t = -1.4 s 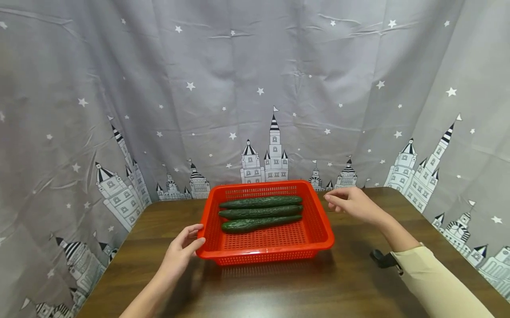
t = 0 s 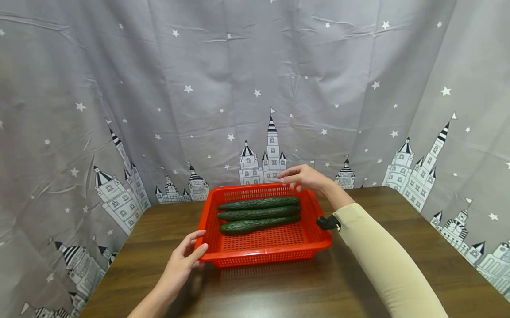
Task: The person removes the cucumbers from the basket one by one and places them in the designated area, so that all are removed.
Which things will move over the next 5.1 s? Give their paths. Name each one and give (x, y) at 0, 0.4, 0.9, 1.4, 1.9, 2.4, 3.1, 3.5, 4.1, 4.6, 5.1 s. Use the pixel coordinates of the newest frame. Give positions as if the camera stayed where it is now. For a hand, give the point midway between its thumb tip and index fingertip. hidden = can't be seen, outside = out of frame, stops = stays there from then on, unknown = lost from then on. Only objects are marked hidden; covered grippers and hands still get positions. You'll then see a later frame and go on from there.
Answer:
right hand: (270, 179) (262, 183) (258, 191) (260, 197) (261, 201) (262, 203) (262, 207) stops

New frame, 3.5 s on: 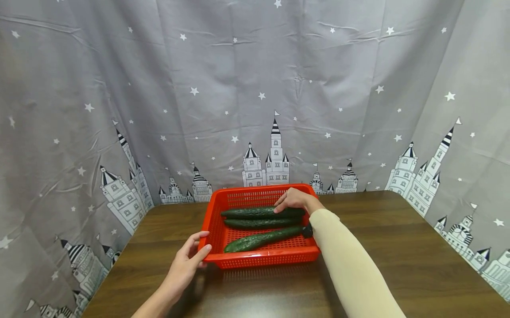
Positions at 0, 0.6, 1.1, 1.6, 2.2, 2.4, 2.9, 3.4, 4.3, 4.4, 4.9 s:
dark green cucumber: (263, 213) (263, 213) (263, 214) (263, 215) (263, 215) (264, 215) (264, 214) (265, 206) (272, 193) (273, 189) (291, 181)
right hand: (265, 209) (263, 211) (262, 211) (262, 211) (263, 212) (263, 212) (262, 211) (262, 205) (269, 191) (270, 188) (287, 180)

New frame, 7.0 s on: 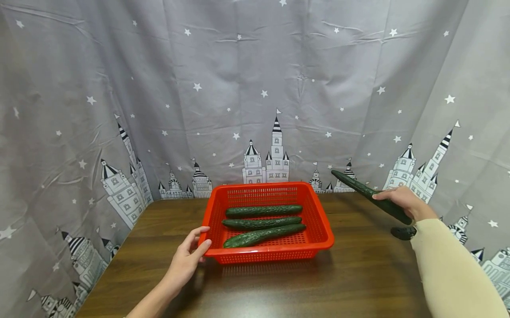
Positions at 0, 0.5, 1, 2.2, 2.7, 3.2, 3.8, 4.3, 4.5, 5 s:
dark green cucumber: (370, 194) (383, 202) (398, 214) (399, 222) stops
right hand: (363, 199) (378, 207) (395, 217) (400, 222) unknown

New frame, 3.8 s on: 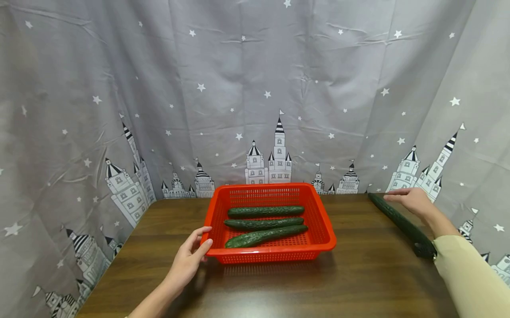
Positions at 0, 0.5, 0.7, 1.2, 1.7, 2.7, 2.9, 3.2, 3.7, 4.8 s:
right hand: (374, 195) (341, 180) (329, 179) (298, 176) (278, 182) (265, 204) (264, 206) (263, 213) (262, 219) (263, 223)

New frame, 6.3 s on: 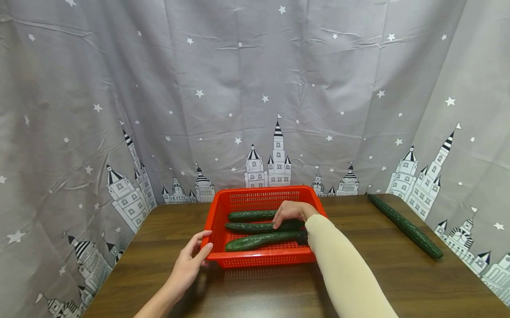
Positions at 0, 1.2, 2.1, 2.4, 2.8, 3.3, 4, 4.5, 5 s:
dark green cucumber: (266, 228) (272, 198) (303, 185) (315, 184) (335, 187) (355, 193) (373, 205) (383, 214) (383, 219)
right hand: (264, 225) (271, 198) (301, 185) (312, 184) (329, 187) (349, 194) (365, 209) (377, 214) (378, 217)

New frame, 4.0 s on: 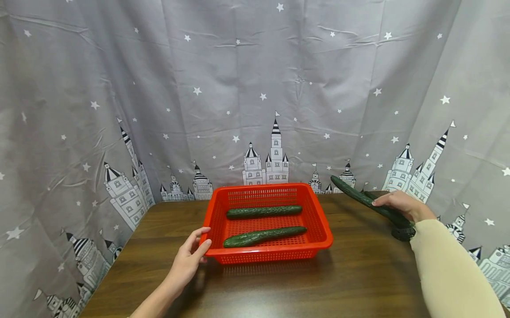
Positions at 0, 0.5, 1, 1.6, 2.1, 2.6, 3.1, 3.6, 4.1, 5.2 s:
dark green cucumber: (369, 202) (379, 211) (379, 216) (376, 220) (377, 220) (378, 218) (377, 219) (372, 215) stops
right hand: (361, 206) (373, 211) (374, 214) (370, 223) (370, 222) (371, 220) (369, 221) (362, 209) (350, 199) (314, 181)

